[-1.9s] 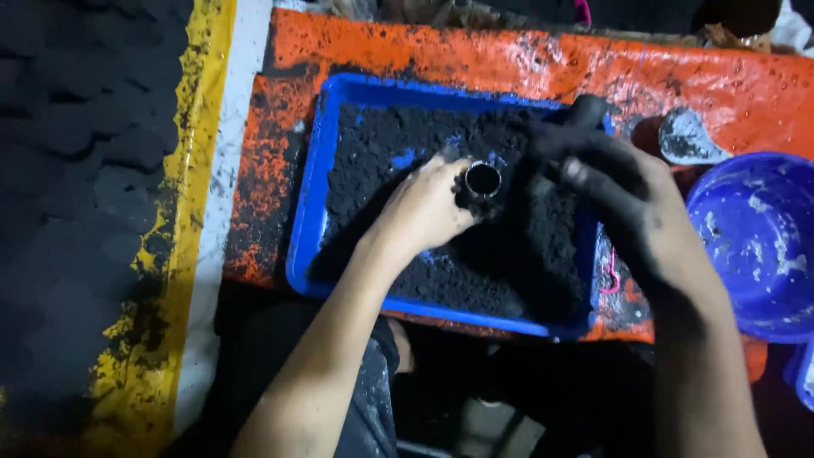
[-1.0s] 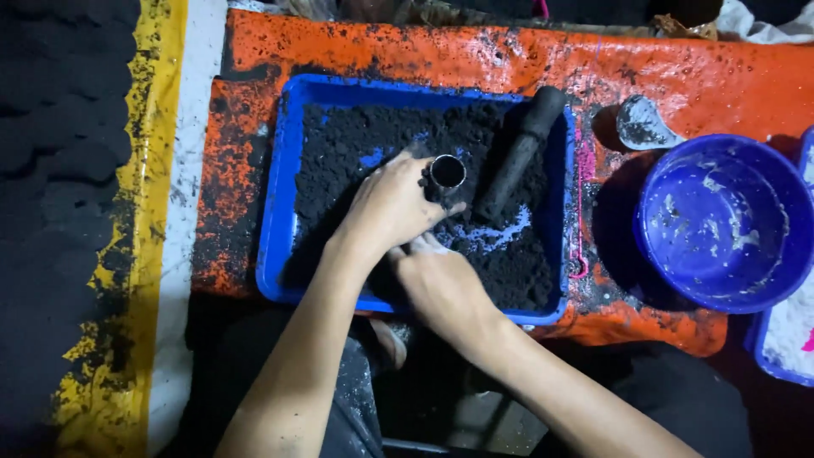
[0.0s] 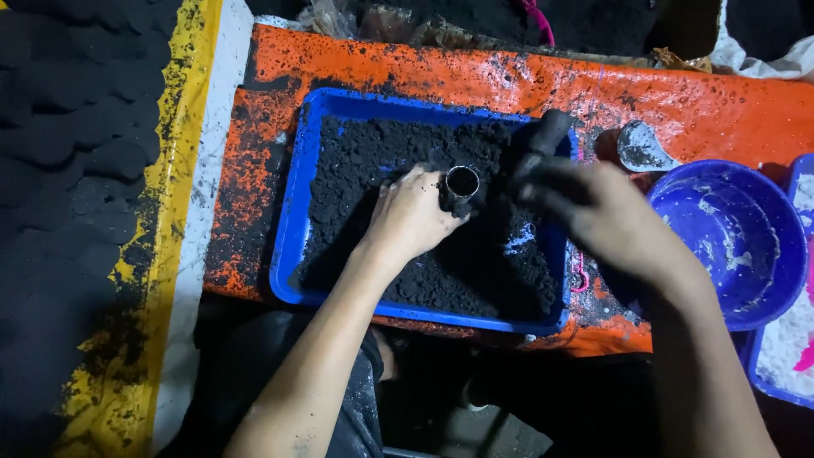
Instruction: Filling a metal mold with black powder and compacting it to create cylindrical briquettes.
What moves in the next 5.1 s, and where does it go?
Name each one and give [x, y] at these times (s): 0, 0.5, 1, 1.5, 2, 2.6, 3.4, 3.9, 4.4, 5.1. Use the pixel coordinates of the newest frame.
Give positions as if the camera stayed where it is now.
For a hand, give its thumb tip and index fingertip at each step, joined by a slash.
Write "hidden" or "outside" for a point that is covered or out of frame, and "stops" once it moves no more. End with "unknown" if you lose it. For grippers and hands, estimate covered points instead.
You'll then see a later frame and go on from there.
black tamping rod: [534, 155] [534, 155] [534, 155] [534, 155] [534, 155] [534, 155] [534, 155] [534, 155] [529, 188] [556, 181]
left hand: [469, 214]/[450, 187] [462, 208]/[459, 196] [475, 214]/[460, 197] [462, 215]/[457, 199] [482, 216]/[465, 185] [473, 213]/[467, 200] [460, 214]/[460, 192] [450, 210]/[453, 199] [466, 218]/[463, 186] [454, 226]/[459, 171]
right hand: [524, 194]/[510, 186] [401, 285]/[382, 257] [408, 288]/[414, 289] [528, 151]/[515, 153] [589, 240]/[555, 232] [489, 291]/[503, 239] [551, 140]/[520, 140] [551, 112]/[493, 117] [540, 235]/[507, 185] [598, 192]/[588, 154]

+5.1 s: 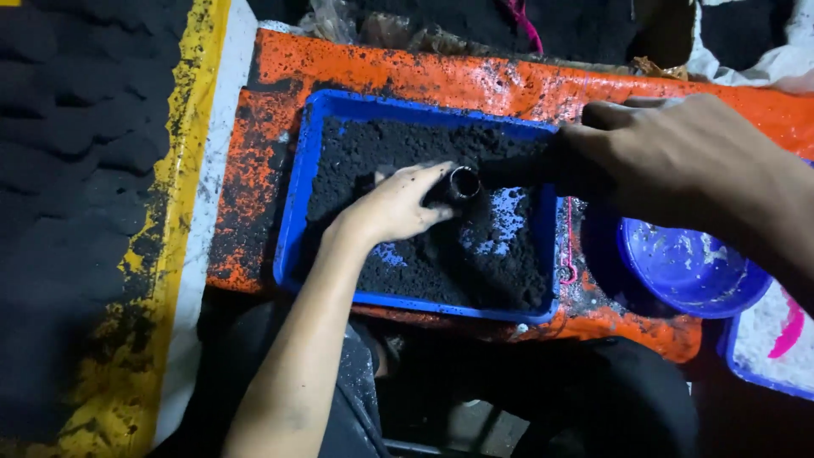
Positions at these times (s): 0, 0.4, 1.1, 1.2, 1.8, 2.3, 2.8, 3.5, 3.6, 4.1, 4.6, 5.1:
metal tube mold: [462, 186] [443, 184] [436, 185] [437, 183] [447, 182] [450, 187] [451, 191] [439, 192] [449, 195] [438, 195] [454, 193] [443, 208]
black tamping rod: [547, 168] [510, 165] [465, 150] [483, 137] [463, 147] [489, 145] [497, 164] [456, 175] [468, 178] [487, 164] [503, 164] [482, 189]
left hand: [452, 213]/[457, 163] [447, 204]/[456, 189] [450, 210]/[444, 190] [451, 207]/[444, 192] [453, 203]/[450, 185] [454, 205]/[447, 187] [454, 206]/[445, 192] [432, 212]/[430, 197] [427, 214]/[438, 199] [454, 212]/[433, 194] [454, 212]/[445, 198] [443, 217]/[438, 202]
right hand: [585, 179]/[576, 144] [582, 177]/[553, 144] [464, 163]/[474, 76] [531, 141]/[545, 96] [481, 142]/[534, 175] [530, 113]/[551, 125] [543, 169]/[547, 167] [454, 182]/[492, 175] [491, 179]/[464, 161] [547, 134]/[482, 122] [542, 166]/[560, 159] [502, 183]/[551, 199]

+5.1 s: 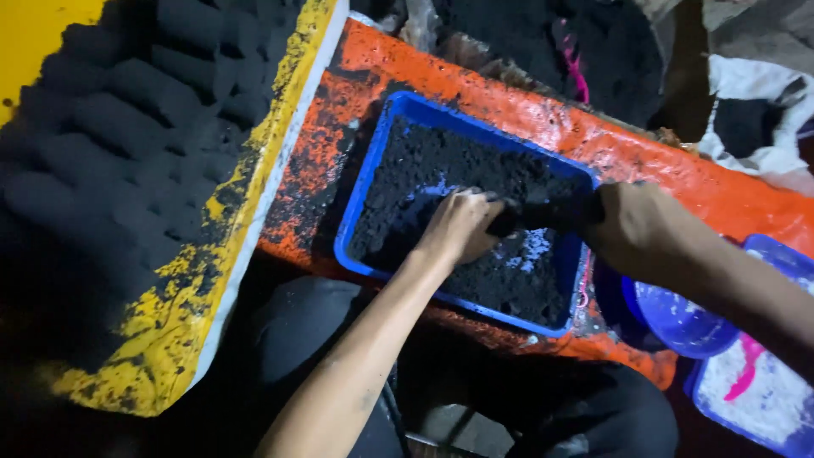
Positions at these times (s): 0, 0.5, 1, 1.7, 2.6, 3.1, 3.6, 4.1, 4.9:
metal tube mold: [504, 223] [498, 218] [506, 221] [520, 194] [510, 219] [503, 213] [532, 210] [524, 200] [523, 204]
black tamping rod: [562, 214] [544, 213] [549, 210] [542, 267] [518, 282] [513, 283] [530, 287] [531, 280] [538, 289]
left hand: [503, 230]/[499, 216] [499, 226]/[492, 225] [498, 233]/[498, 217] [514, 175]/[497, 152] [501, 167]/[520, 160] [482, 177]/[521, 163] [503, 157]/[557, 168] [508, 160]/[546, 152] [486, 169]/[524, 156]
right hand: [577, 212]/[617, 234] [563, 222]/[561, 214] [589, 191]/[607, 221] [558, 280]/[532, 275] [520, 311]/[532, 283] [517, 310]/[523, 278] [552, 296]/[508, 315] [520, 298]/[510, 322] [551, 306]/[534, 328]

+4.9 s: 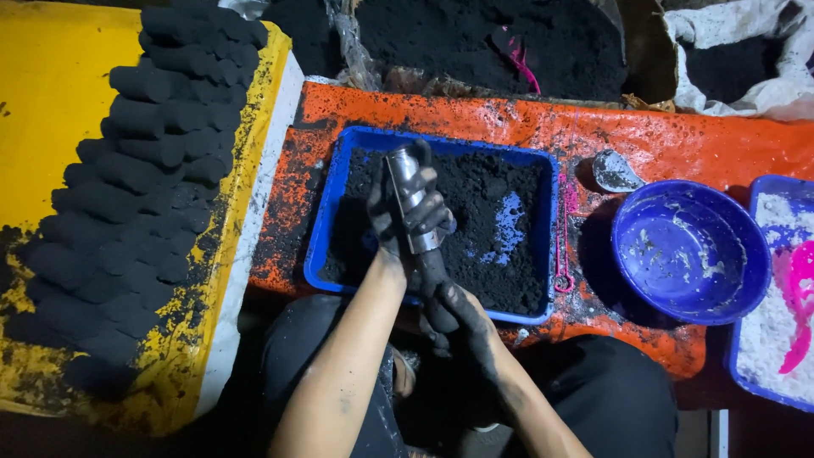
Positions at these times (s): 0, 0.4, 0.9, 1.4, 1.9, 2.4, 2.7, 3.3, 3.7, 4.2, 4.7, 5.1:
metal tube mold: [413, 200] [422, 194] [426, 205] [438, 204] [448, 215] [454, 214] [447, 219] [447, 220] [438, 217] [442, 196] [418, 201] [427, 203]
black tamping rod: [434, 272] [437, 264] [459, 262] [461, 266] [467, 275] [471, 274] [465, 275] [485, 259] [480, 257] [485, 243] [471, 236] [477, 243]
black cylindrical briquette: hidden hidden hidden hidden [433, 156] [441, 154] [435, 164] [419, 180] [407, 180] [408, 158] [381, 177] [388, 175]
left hand: [370, 176]/[397, 157] [398, 160]/[433, 141] [448, 182]/[444, 188] [463, 191]/[447, 198] [481, 196]/[459, 207] [482, 204]/[467, 220] [475, 203]/[458, 231] [434, 189]/[448, 200] [442, 188]/[433, 197] [422, 173]/[414, 186] [413, 180]/[417, 186] [399, 173]/[417, 182]
right hand: [447, 286]/[438, 311] [436, 280]/[429, 299] [455, 287]/[468, 288] [460, 282]/[456, 284] [458, 268]/[455, 296] [457, 260]/[453, 282] [469, 255]/[471, 302] [461, 259]/[485, 252] [455, 258]/[476, 261] [470, 245]/[480, 252] [456, 249]/[475, 239] [477, 256]/[488, 248]

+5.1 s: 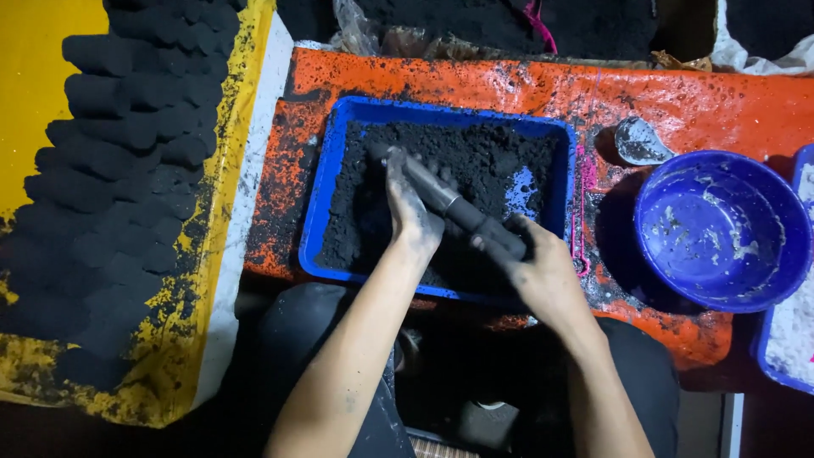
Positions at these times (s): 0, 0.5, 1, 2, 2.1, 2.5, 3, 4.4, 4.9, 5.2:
metal tube mold: [427, 183] [504, 166] [472, 196] [479, 213] [480, 215] [472, 217] [472, 216] [459, 197] [424, 201] [416, 182]
black tamping rod: [483, 228] [530, 231] [510, 238] [521, 248] [521, 248] [514, 247] [513, 245] [505, 248] [468, 263] [486, 229]
black cylindrical briquette: [382, 153] [376, 163] [385, 163] outside outside outside [23, 409] hidden hidden hidden
left hand: [396, 150]/[418, 158] [500, 190]/[486, 168] [387, 193]/[380, 133] outside outside outside [77, 415]/outside [451, 198]/[362, 192] [405, 156]/[402, 160] [386, 146]/[384, 162]
right hand: [482, 243]/[495, 233] [503, 245]/[522, 220] [501, 245]/[510, 238] [515, 255]/[519, 250] [519, 256]/[522, 253] [526, 260]/[519, 252] [520, 263]/[517, 245] [498, 246]/[492, 248] [458, 238]/[459, 280] [490, 261]/[507, 237]

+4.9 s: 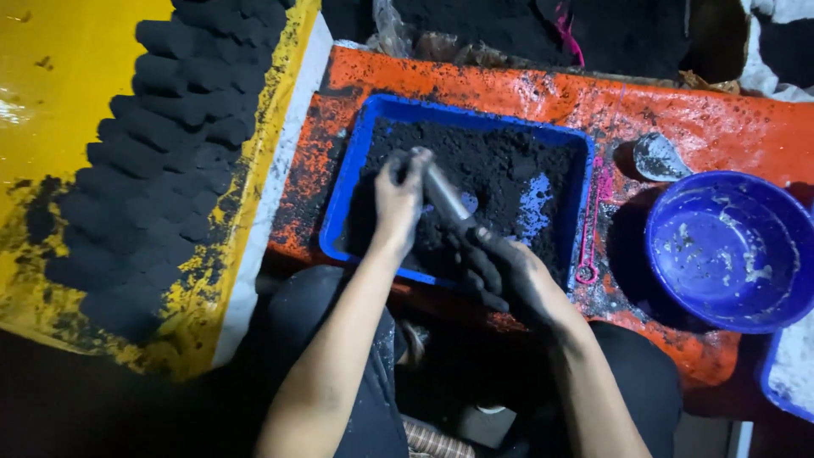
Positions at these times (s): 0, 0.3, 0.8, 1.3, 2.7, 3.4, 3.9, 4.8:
metal tube mold: [441, 191] [436, 172] [451, 164] [451, 216] [412, 159] [409, 152] [417, 161] [414, 159]
black tamping rod: [477, 251] [496, 222] [523, 214] [516, 222] [611, 168] [506, 189] stops
left hand: [427, 149]/[424, 153] [410, 136]/[407, 152] [426, 134]/[408, 139] [462, 204]/[458, 205] [404, 127]/[399, 178] [362, 127]/[401, 99] [384, 144]/[390, 110] [389, 119]/[434, 148]
right hand: [470, 226]/[467, 264] [498, 252]/[517, 231] [522, 241]/[544, 216] [552, 247]/[542, 215] [602, 207]/[617, 191] [475, 245]/[494, 244] [461, 248]/[480, 226] [496, 237]/[502, 227]

